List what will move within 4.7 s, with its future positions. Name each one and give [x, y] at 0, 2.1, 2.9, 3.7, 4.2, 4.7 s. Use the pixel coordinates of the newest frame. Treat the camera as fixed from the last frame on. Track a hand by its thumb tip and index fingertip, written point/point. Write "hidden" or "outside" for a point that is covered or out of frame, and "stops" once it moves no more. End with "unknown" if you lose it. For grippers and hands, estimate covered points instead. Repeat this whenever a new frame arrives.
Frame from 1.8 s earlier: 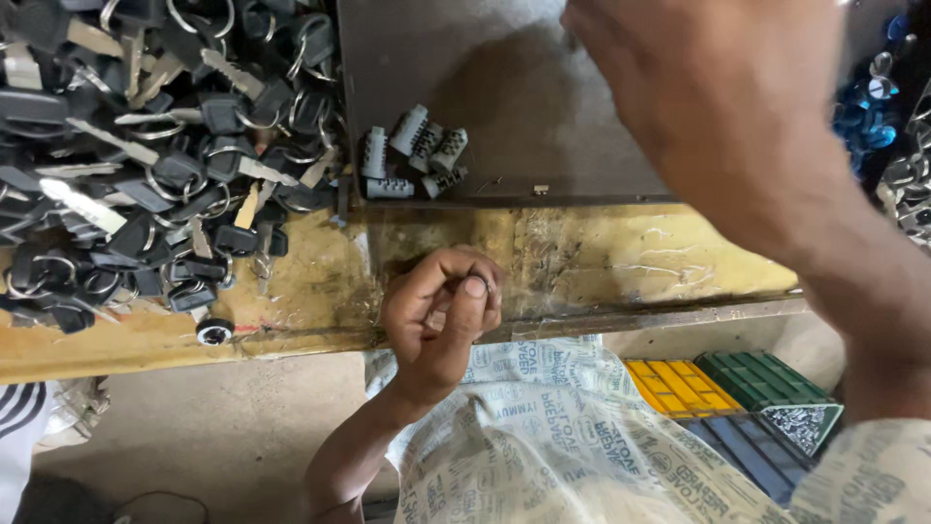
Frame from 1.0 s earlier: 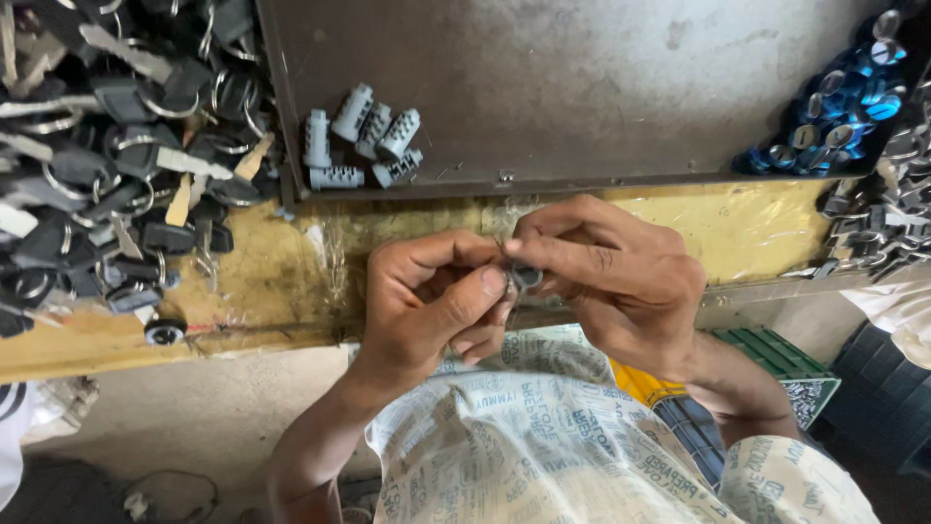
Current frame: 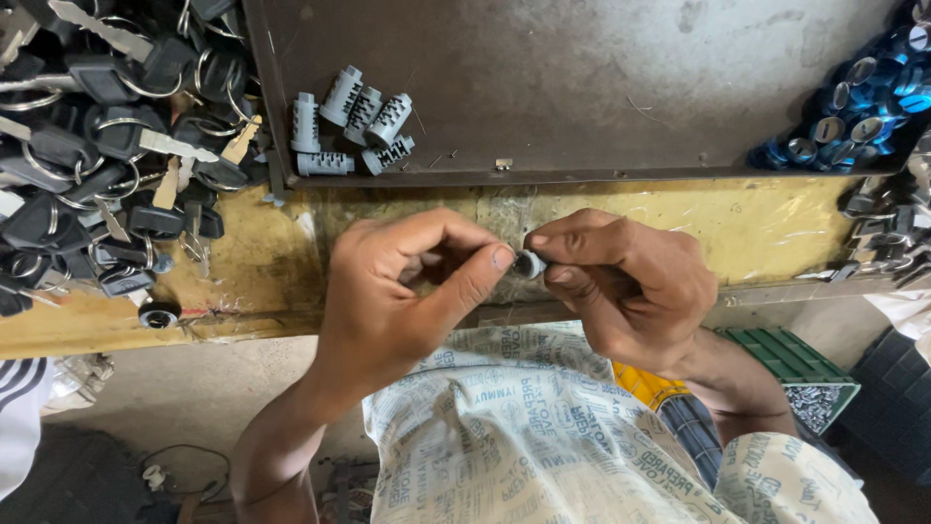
gray lock cylinder: [529, 265] [559, 241] [612, 247] [674, 307] [594, 257] [597, 245]
blue lock cap: hidden hidden [685, 189] [677, 306] [605, 257] [607, 245]
left hand: [506, 258]/[503, 260] [557, 235]/[554, 220] [611, 245]/[615, 232] [709, 322]/[711, 300] [608, 262]/[601, 241] [624, 250]/[612, 225]

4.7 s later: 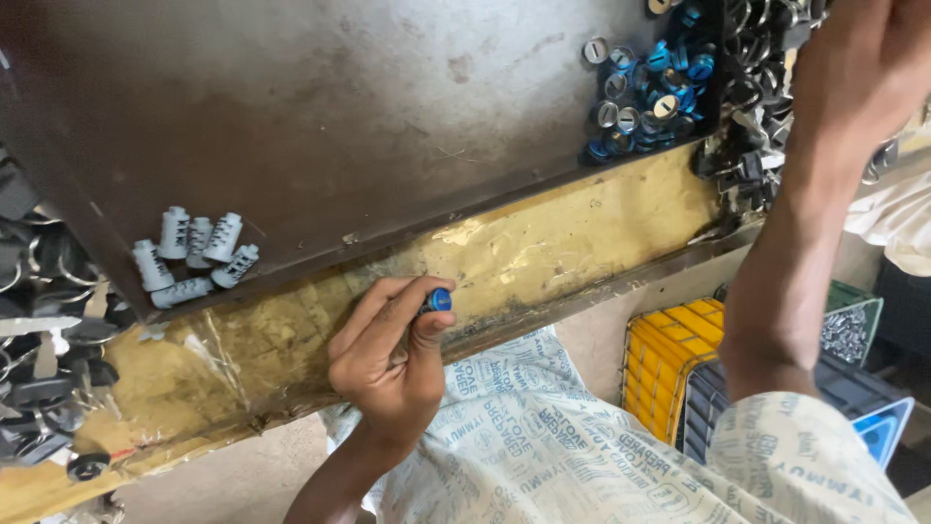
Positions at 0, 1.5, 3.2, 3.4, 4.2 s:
gray lock cylinder: [431, 303] [407, 305] [426, 287] [425, 286] [424, 295]
blue lock cap: [439, 300] [412, 302] [432, 282] stops
black-headed keys on a ring: hidden [426, 311] [453, 273] stops
left hand: [451, 302]/[443, 278] [403, 312]/[408, 289] [416, 313]/[400, 294] [410, 313]/[400, 297] [388, 322]/[389, 307]
right hand: outside [448, 311]/[436, 277] outside [520, 1]/outside outside/[401, 4]

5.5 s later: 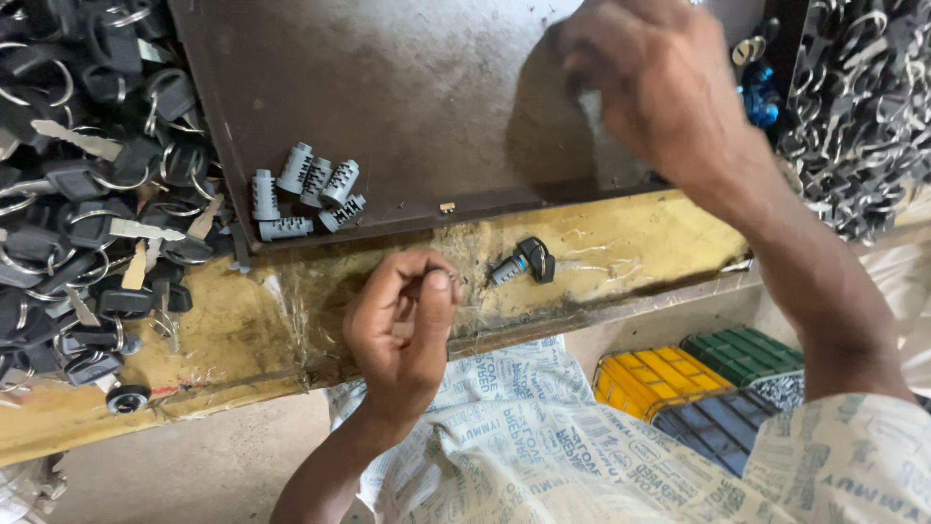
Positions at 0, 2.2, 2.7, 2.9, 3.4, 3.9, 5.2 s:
left hand: [441, 274]/[453, 277] [462, 282]/[466, 281] [457, 278]/[460, 276] [458, 279]/[462, 282] [453, 279]/[469, 276] [482, 291]/[492, 277] [428, 284]/[446, 290]

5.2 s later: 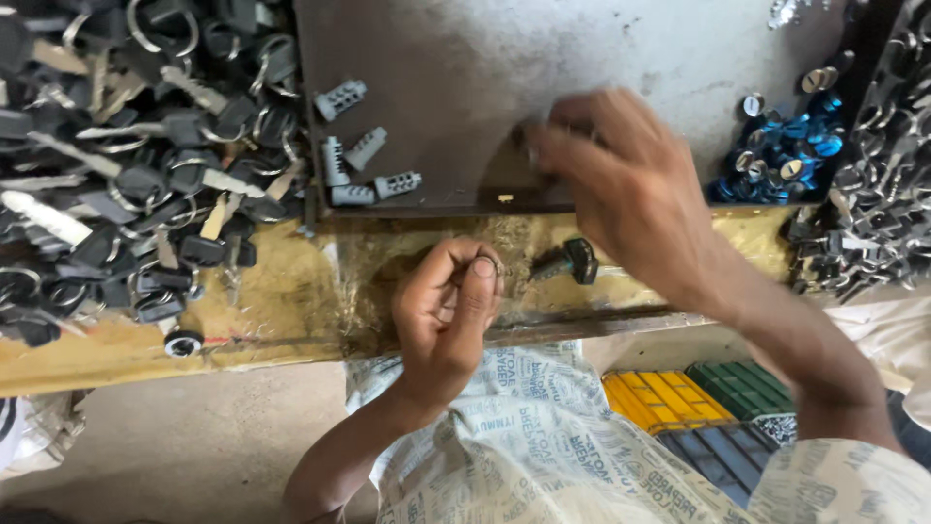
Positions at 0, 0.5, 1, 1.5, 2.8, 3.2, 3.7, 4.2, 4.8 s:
gray lock cylinder: [548, 268] [548, 268] [548, 268] [548, 268] [548, 268] [548, 268] [548, 268] [548, 268] [591, 234]
gray lock cylinder: hidden [563, 280] [555, 274] [547, 282] [541, 281] [554, 302] [569, 328] [534, 304] [531, 301]
blue lock cap: [564, 262] [564, 262] [564, 262] [564, 262] [564, 262] [564, 262] [564, 262] [564, 262] [610, 247]
blue lock cap: hidden hidden hidden hidden hidden hidden [581, 322] [551, 302] [547, 297]
black-headed keys on a ring: [580, 261] [580, 261] [580, 261] [580, 261] [580, 261] [580, 261] [580, 261] [595, 257] [629, 274]
left hand: [487, 268]/[501, 277] [544, 270]/[549, 285] [550, 269]/[540, 272] [556, 284]/[551, 275] [548, 290]/[542, 280] [579, 335]/[563, 323] [604, 318]/[609, 305] [556, 308]/[562, 288] [552, 308]/[556, 284]
right hand: [564, 161]/[536, 139] [568, 284]/[580, 255] [566, 290]/[579, 253] [564, 288]/[602, 260] [690, 167]/[690, 168] [576, 335]/[580, 311] [565, 336]/[590, 320] [605, 285]/[622, 268] [614, 282]/[644, 290]

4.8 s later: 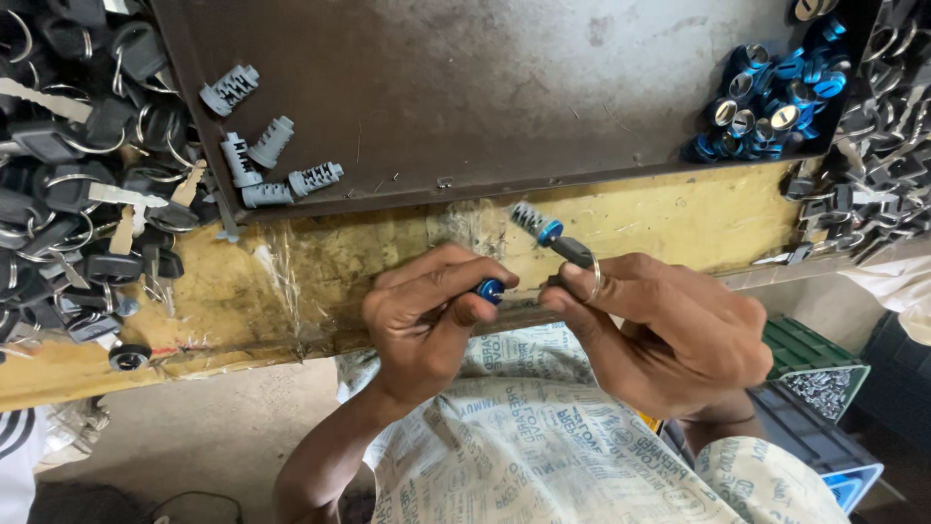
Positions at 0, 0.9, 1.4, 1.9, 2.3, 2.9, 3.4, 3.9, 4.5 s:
tiny metal lock shutter: hidden hidden hidden hidden hidden hidden [502, 272] [486, 258] [525, 264]
left hand: [493, 304]/[505, 274] [503, 283]/[521, 284] [485, 257]/[509, 278] [490, 256]/[508, 274] [507, 274]/[524, 272] [511, 294]/[511, 288] [492, 277]/[498, 287] [471, 267]/[484, 271] [510, 264]/[512, 266]
right hand: [557, 272]/[589, 279] [731, 74]/[714, 60] outside outside [536, 283]/[536, 264] [607, 12]/outside [587, 2]/outside [552, 259]/[545, 250] [544, 267]/[538, 261]

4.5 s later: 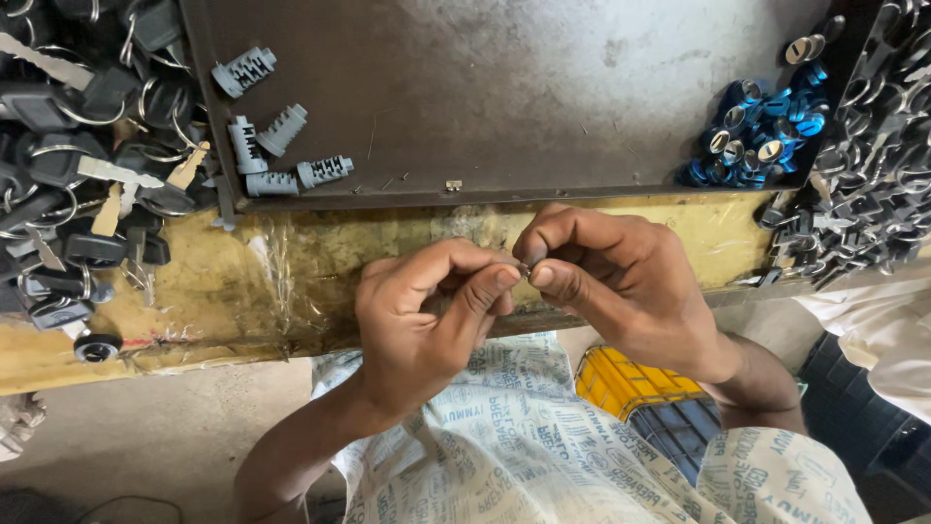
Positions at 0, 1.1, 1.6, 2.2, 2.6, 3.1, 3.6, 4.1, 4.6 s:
gray lock cylinder: [243, 71] [243, 71] [243, 71] [243, 71] [243, 71] [243, 71] [386, 185] [496, 272] [487, 264]
tiny metal lock shutter: [525, 272] [473, 253] [504, 271] [508, 274] [483, 265] [431, 255] [423, 248] hidden hidden
left hand: [513, 271]/[514, 273] [464, 262]/[470, 259] [483, 275]/[504, 270] [486, 279]/[510, 270] [462, 262]/[478, 252] [421, 269]/[439, 261] [406, 252]/[428, 261] [464, 272]/[475, 284] [474, 248]/[467, 251]
right hand: [542, 276]/[536, 270] outside [502, 270]/[533, 267] [513, 271]/[537, 276] [513, 254]/[510, 236] [364, 79]/[368, 42] [467, 116]/[425, 91] [509, 267]/[504, 242] [491, 277]/[497, 238]

